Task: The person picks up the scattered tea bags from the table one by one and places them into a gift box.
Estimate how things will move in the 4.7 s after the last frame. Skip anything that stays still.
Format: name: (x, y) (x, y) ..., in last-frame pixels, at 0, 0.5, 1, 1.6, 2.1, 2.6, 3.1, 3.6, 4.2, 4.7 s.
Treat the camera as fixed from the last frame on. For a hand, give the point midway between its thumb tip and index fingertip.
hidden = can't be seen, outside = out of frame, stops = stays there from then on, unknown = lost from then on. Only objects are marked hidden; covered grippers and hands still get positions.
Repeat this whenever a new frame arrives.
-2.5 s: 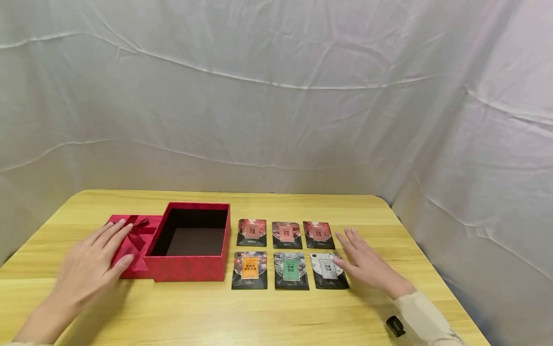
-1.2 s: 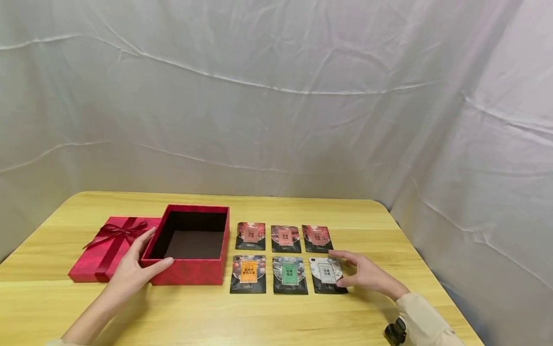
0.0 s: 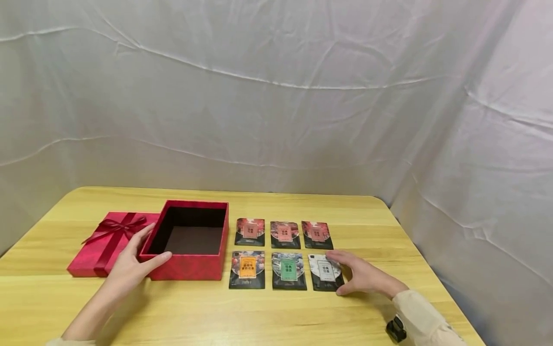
white-label tea bag: (327, 272) (325, 270) (325, 266) (319, 260) (309, 255) (301, 250) (297, 247) (288, 239) (276, 229) (259, 218)
right hand: (332, 272) (329, 270) (329, 267) (323, 261) (314, 253) (307, 248) (303, 246) (292, 239) (281, 227) (264, 216)

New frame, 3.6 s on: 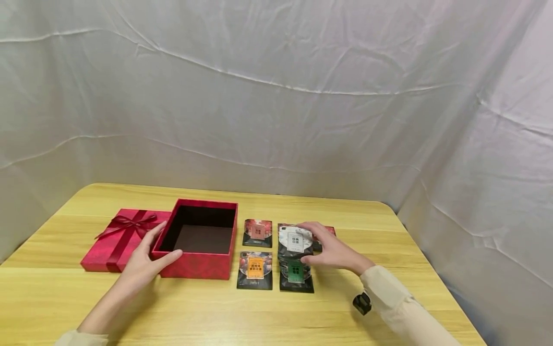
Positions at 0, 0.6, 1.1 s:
white-label tea bag: (296, 241) (285, 231) (268, 219)
right hand: (300, 241) (289, 229) (273, 217)

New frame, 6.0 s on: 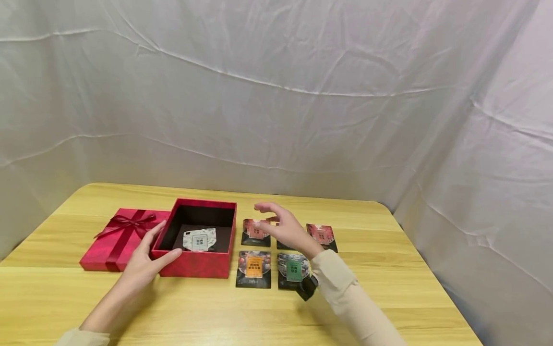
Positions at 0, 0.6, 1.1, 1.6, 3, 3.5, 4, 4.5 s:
green-label tea bag: (293, 271) (293, 271) (293, 271) (293, 271) (294, 273) (296, 264) (294, 257) (291, 254)
right hand: (256, 214) (284, 240) (294, 256) (298, 266) (297, 273) (299, 266) (297, 258) (294, 254)

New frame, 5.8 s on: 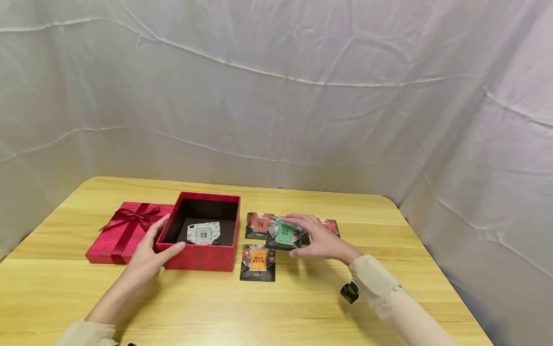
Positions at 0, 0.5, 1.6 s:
green-label tea bag: (284, 235) (272, 225) (250, 207)
right hand: (287, 236) (276, 226) (253, 208)

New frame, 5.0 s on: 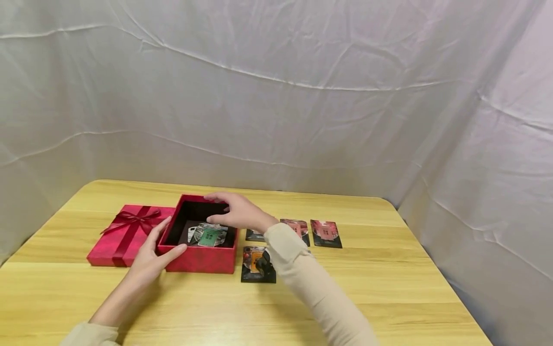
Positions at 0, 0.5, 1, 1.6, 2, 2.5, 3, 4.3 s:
orange-label tea bag: (257, 264) (257, 264) (257, 264) (257, 264) (257, 264) (258, 264) (258, 266) (264, 251)
right hand: (207, 209) (235, 208) (256, 232) (266, 255) (266, 265) (266, 264) (265, 266) (272, 252)

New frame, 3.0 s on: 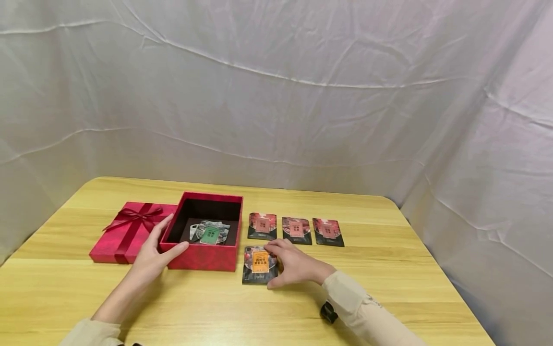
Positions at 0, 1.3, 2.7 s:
orange-label tea bag: (260, 264) (266, 250) (257, 217)
right hand: (267, 265) (274, 251) (264, 218)

